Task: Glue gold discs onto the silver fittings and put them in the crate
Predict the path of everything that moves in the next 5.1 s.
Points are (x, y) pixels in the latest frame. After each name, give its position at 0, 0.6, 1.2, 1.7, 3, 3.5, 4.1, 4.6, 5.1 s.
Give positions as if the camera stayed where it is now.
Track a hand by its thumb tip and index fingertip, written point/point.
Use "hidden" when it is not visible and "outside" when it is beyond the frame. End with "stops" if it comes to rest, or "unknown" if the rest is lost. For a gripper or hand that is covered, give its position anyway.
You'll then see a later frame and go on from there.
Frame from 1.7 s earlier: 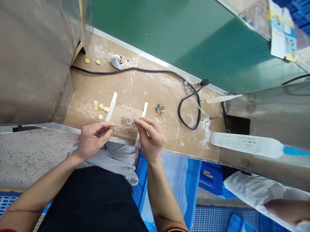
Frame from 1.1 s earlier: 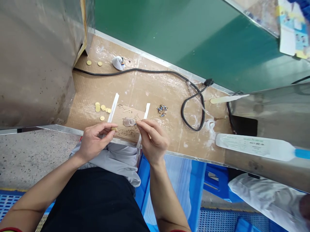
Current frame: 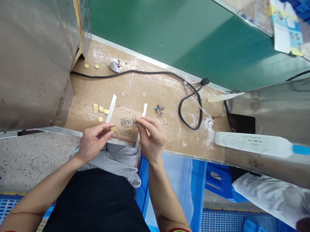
gold disc: (113, 128) (126, 134) (128, 136) (118, 134) (123, 133) (123, 134) (122, 135) (123, 136) hidden
small silver fitting: (135, 121) (138, 134) (137, 135) (136, 123) (129, 135) (127, 136) (126, 136) (125, 138) hidden
left hand: (114, 132)/(116, 125) (127, 138)/(130, 130) (128, 138)/(131, 130) (118, 135)/(119, 134) (124, 136)/(127, 129) (124, 138)/(129, 129) (123, 138)/(129, 129) (122, 139)/(129, 130) (121, 139)/(128, 135)
right hand: (140, 123)/(135, 120) (141, 134)/(140, 131) (140, 137)/(139, 133) (141, 127)/(136, 123) (133, 137)/(131, 134) (131, 136)/(128, 133) (130, 136)/(126, 133) (131, 140)/(127, 135) (126, 145)/(124, 141)

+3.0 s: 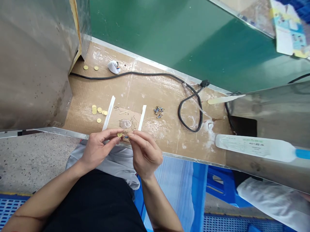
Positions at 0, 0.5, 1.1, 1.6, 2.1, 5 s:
left hand: (121, 138)/(124, 130) (121, 139)/(126, 131) (120, 139)/(126, 131) (119, 140)/(126, 131) (119, 141)/(125, 137) (124, 140)/(123, 137)
right hand: (130, 138)/(128, 135) (128, 138)/(125, 134) (127, 138)/(123, 134) (128, 142)/(123, 136) (123, 146)/(120, 143) (222, 162)/(204, 163)

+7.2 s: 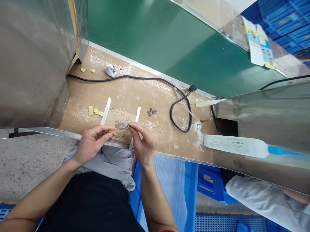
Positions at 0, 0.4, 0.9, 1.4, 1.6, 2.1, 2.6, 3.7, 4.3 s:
gold disc: (112, 132) (113, 133) (113, 133) (113, 133) (114, 133) (113, 133) (113, 133) (116, 136) (117, 137)
small silver fitting: (128, 125) (127, 125) (127, 125) (127, 125) (128, 125) (129, 123) (133, 126) (119, 137) (118, 140)
left hand: (113, 133)/(115, 129) (113, 134)/(116, 129) (114, 134)/(116, 129) (114, 134)/(117, 130) (113, 134)/(116, 130) (113, 134)/(116, 130) (114, 135)/(116, 128) (117, 140)/(122, 132) (113, 140)/(122, 132)
right hand: (132, 128)/(128, 124) (131, 128)/(127, 124) (131, 128)/(127, 124) (131, 127)/(127, 124) (131, 127)/(127, 124) (134, 125)/(131, 122) (135, 129)/(133, 125) (122, 139)/(120, 135) (123, 143)/(120, 140)

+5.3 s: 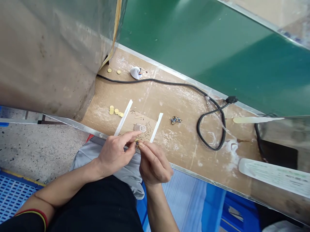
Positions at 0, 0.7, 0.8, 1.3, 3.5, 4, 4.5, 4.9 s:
gold disc: (137, 140) (141, 145) (141, 145) (147, 154) hidden hidden hidden hidden
small silver fitting: (137, 145) (140, 150) (141, 150) (145, 152) hidden hidden hidden hidden
gold disc: (121, 114) (121, 114) (121, 114) (121, 114) hidden hidden hidden (115, 123)
left hand: (132, 142)/(143, 132) (137, 145)/(149, 135) (137, 145)/(150, 135) (140, 147)/(159, 134) unknown
right hand: (141, 148)/(141, 145) (145, 153)/(145, 152) (144, 153)/(146, 152) (146, 148)/(148, 145) (206, 169)/(207, 172) (247, 199)/(230, 189) (186, 121)/(179, 121) (176, 125)/(173, 124)

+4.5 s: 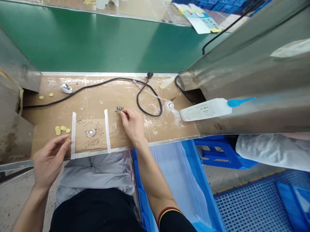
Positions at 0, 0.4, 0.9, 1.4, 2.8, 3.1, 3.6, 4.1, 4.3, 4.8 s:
gold disc: hidden (68, 143) (73, 139) (78, 143) (82, 145) (83, 145) (82, 143) (81, 143) (83, 144) (85, 146)
small silver fitting: hidden (116, 117) (116, 119) (105, 124) (92, 133) (91, 133) (91, 133) (92, 133) (91, 137) (83, 146)
left hand: (70, 141)/(68, 136) (70, 145)/(70, 139) (72, 142)/(76, 137) (78, 145)/(81, 138) (80, 147)/(83, 142) (82, 147)/(84, 142) (82, 146)/(84, 140) (80, 145)/(83, 139) (82, 146)/(85, 140) (84, 148)/(87, 140)
right hand: (121, 111)/(119, 114) (118, 118)/(116, 118) (116, 119)/(116, 119) (108, 126)/(105, 125) (98, 135)/(90, 134) (97, 136)/(89, 134) (97, 136)/(89, 133) (98, 134)/(90, 131) (96, 138)/(90, 135) (89, 146)/(80, 144)

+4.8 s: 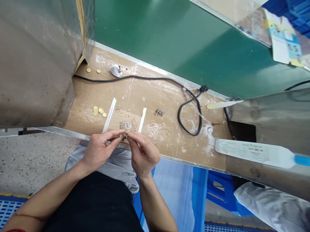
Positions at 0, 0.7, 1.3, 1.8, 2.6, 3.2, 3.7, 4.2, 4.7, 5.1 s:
gold disc: (122, 135) (121, 136) (122, 138) (127, 143) (134, 152) (150, 155) hidden hidden hidden hidden
small silver fitting: (125, 136) (124, 137) (124, 140) (127, 144) (132, 149) (150, 157) hidden hidden hidden hidden
left hand: (121, 138)/(126, 131) (121, 139)/(126, 132) (120, 141)/(128, 135) (120, 141)/(128, 138) (126, 145)/(143, 134) (151, 153)/(145, 136) (165, 169)/(158, 150) (158, 170)/(152, 153) (154, 168)/(152, 154) (144, 157)/(141, 149)
right hand: (129, 138)/(127, 135) (128, 139)/(125, 136) (129, 143)/(127, 140) (127, 147)/(126, 145) (134, 145)/(134, 145) (152, 157)/(153, 155) (211, 169)/(205, 166) (192, 155)/(193, 158) (203, 161)/(198, 161) (205, 152)/(202, 147)

